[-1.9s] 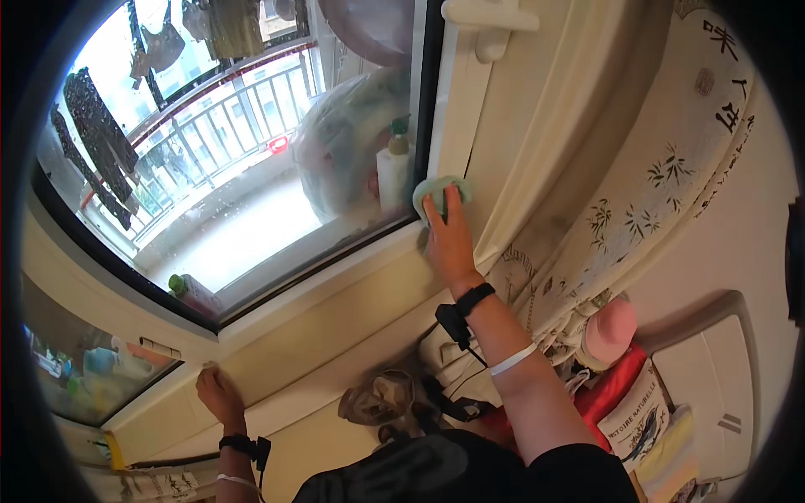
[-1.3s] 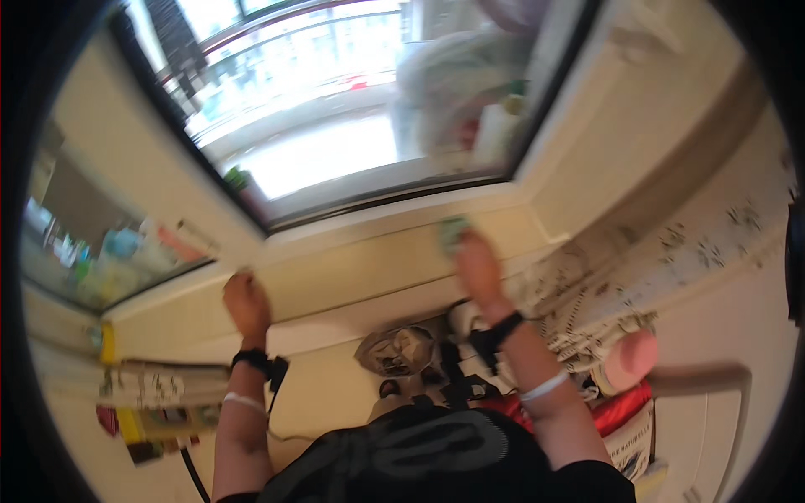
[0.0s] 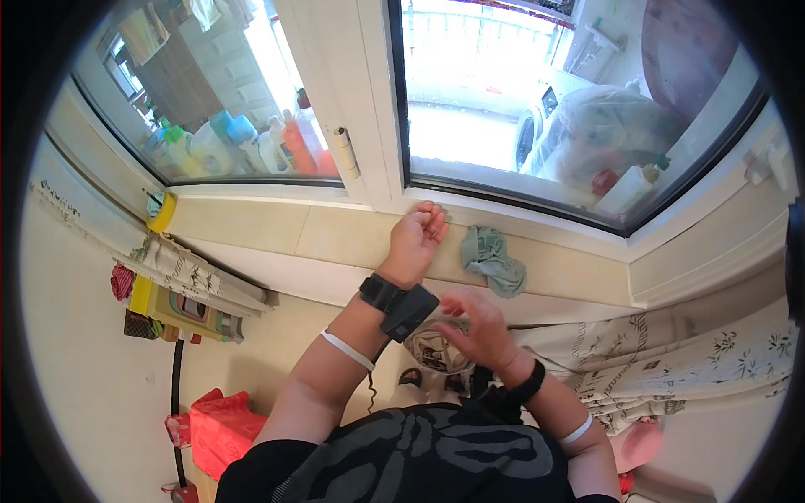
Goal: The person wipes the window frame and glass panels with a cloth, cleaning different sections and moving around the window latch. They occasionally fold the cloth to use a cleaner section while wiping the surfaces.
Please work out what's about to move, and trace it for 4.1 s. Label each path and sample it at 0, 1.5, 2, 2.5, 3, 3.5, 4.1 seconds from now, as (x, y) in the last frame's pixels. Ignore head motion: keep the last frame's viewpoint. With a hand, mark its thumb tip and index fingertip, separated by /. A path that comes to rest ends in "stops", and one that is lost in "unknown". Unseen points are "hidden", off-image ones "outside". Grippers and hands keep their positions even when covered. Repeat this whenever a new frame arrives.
light green cloth: (491, 259) (484, 252) (555, 257) (556, 259) (514, 245) (563, 253) (587, 266)
left hand: (426, 211)/(429, 202) (406, 210)/(409, 210) (359, 204)/(364, 209) (360, 208)/(367, 212) (359, 200)/(363, 208) (352, 206)/(347, 205) (453, 271)/(456, 266)
right hand: (440, 320)/(446, 291) (492, 274)/(503, 246) (557, 272)/(562, 254) (549, 276)/(559, 261) (513, 260)/(520, 244) (557, 265)/(568, 255) (600, 264)/(594, 257)

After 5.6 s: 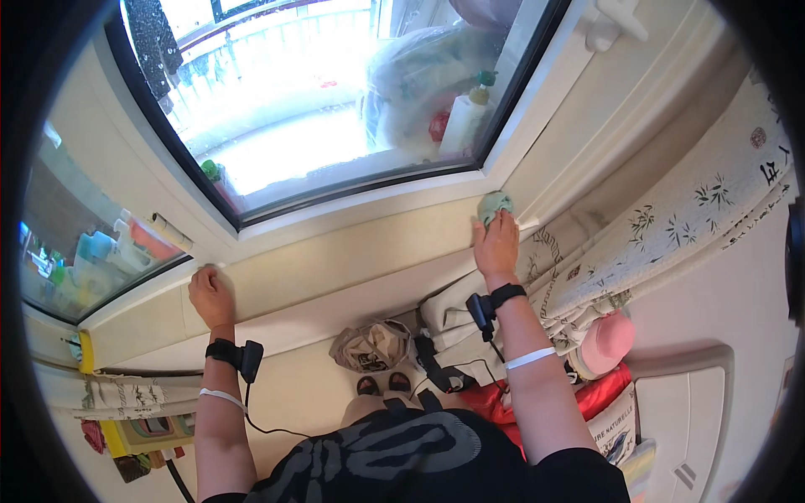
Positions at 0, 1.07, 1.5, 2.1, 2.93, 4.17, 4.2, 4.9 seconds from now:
light green cloth: (494, 207) (369, 246) (426, 220) (428, 182) (335, 209) (254, 246) (259, 246) (236, 242)
left hand: (211, 275)/(213, 270) (219, 282)/(216, 270) (223, 279)/(219, 268) (223, 282)/(219, 270) (225, 285)/(219, 271) (230, 283)/(222, 271) stops
right hand: (467, 220)/(488, 208) (390, 220)/(396, 199) (436, 229)/(437, 215) (437, 186)/(435, 175) (350, 211)/(342, 202) (263, 241)/(262, 235) (265, 243)/(266, 238) (253, 244)/(238, 242)

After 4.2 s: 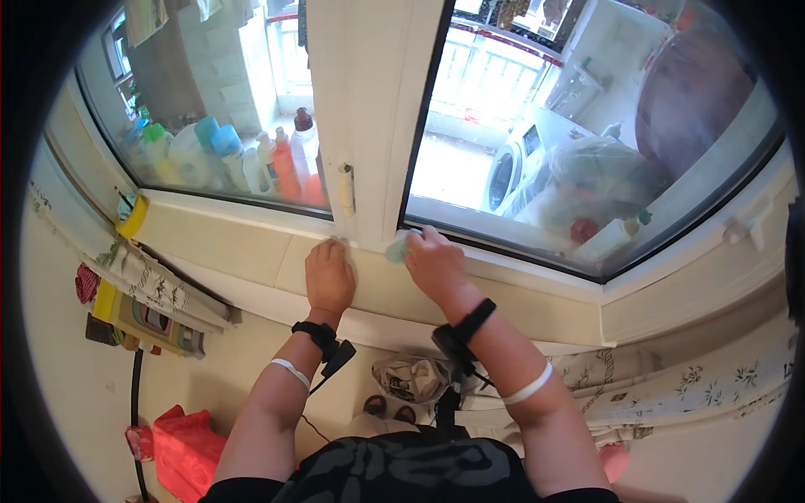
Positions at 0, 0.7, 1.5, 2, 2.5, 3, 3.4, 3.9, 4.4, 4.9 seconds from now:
light green cloth: (401, 248) (391, 233) (358, 236) (379, 270) (396, 277) (306, 145) outside outside hidden outside
left hand: (343, 259)/(341, 243) (347, 260)/(345, 243) (350, 261)/(347, 243) (348, 259)/(346, 244) (354, 255)/(348, 235) (299, 159)/(300, 120) outside unknown
right hand: (409, 248)/(412, 244) (406, 245)/(393, 235) (378, 246)/(375, 238) (397, 298)/(390, 280) (402, 270)/(401, 257) (432, 272)/(437, 260) (441, 286)/(441, 283) (435, 292)/(438, 277) (437, 299)/(437, 283) (437, 290)/(440, 288)

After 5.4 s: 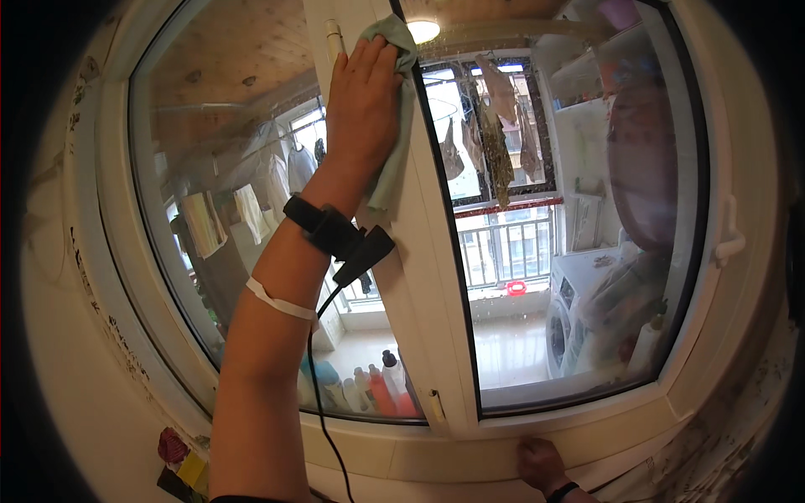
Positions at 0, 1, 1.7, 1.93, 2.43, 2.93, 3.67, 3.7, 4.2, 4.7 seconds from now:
light green cloth: (396, 88) (391, 67) outside (499, 5) (404, 21) (436, 102) (464, 343) (465, 352) (410, 180) (432, 261)
left hand: (393, 80)/(397, 46) (399, 40)/(370, 9) outside outside outside (417, 67)/(411, 38) (460, 341)/(462, 325) (460, 353)/(464, 337) (384, 138)/(397, 109) (442, 253)/(414, 218)

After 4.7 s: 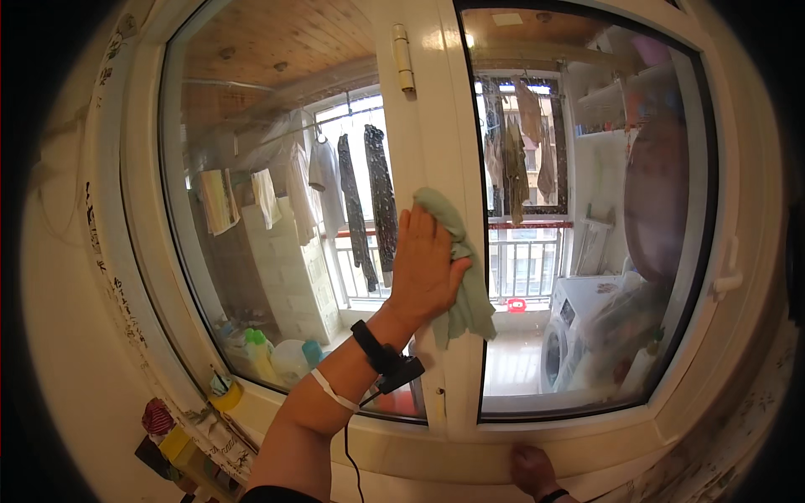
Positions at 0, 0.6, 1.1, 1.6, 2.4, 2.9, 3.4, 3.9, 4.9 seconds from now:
light green cloth: (458, 264) (375, 106) (362, 278) (293, 141) (215, 163) (234, 191) (342, 327) (248, 182) (182, 185)
left hand: (468, 257)/(446, 221) (380, 76)/(362, 59) (373, 277)/(362, 252) (337, 116)/(331, 111) (230, 162)/(230, 155) (259, 167)/(258, 164) (360, 342)/(368, 335) (277, 177)/(275, 164) (195, 178)/(195, 178)
right hand: (516, 458)/(515, 456) (520, 463)/(519, 453) (525, 462)/(524, 452) (524, 462)/(523, 453) (487, 464)/(495, 455) (476, 460)/(490, 451) (471, 458)/(484, 448) (474, 460)/(488, 449) (493, 463)/(506, 453)

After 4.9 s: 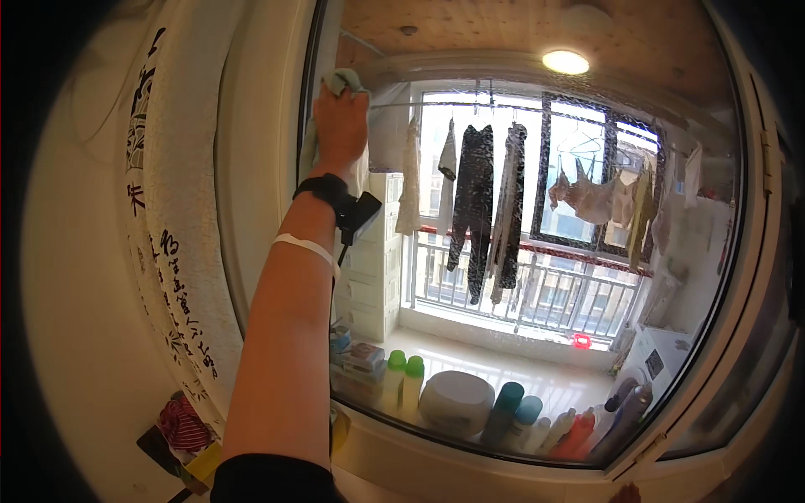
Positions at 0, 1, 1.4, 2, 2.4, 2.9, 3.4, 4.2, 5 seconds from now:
light green cloth: (332, 101) (321, 83) (519, 23) (698, 131) (654, 311) (595, 407) (551, 453) (596, 163) (429, 399)
left hand: (367, 98)/(357, 99) (361, 84)/(357, 80) (578, 26)/(565, 22) (732, 167)/(724, 138) (670, 345)/(683, 318) (608, 423)/(624, 405) (562, 469)/(578, 463) (615, 189)/(624, 150) (445, 414)/(459, 412)
right hand: (616, 497)/(625, 488) (609, 498)/(620, 489) (604, 500)/(617, 490) (605, 496)/(617, 487) (604, 498)/(619, 485) (606, 500)/(619, 487) (605, 502)/(618, 489) outside/(618, 490) (558, 494)/(567, 484)

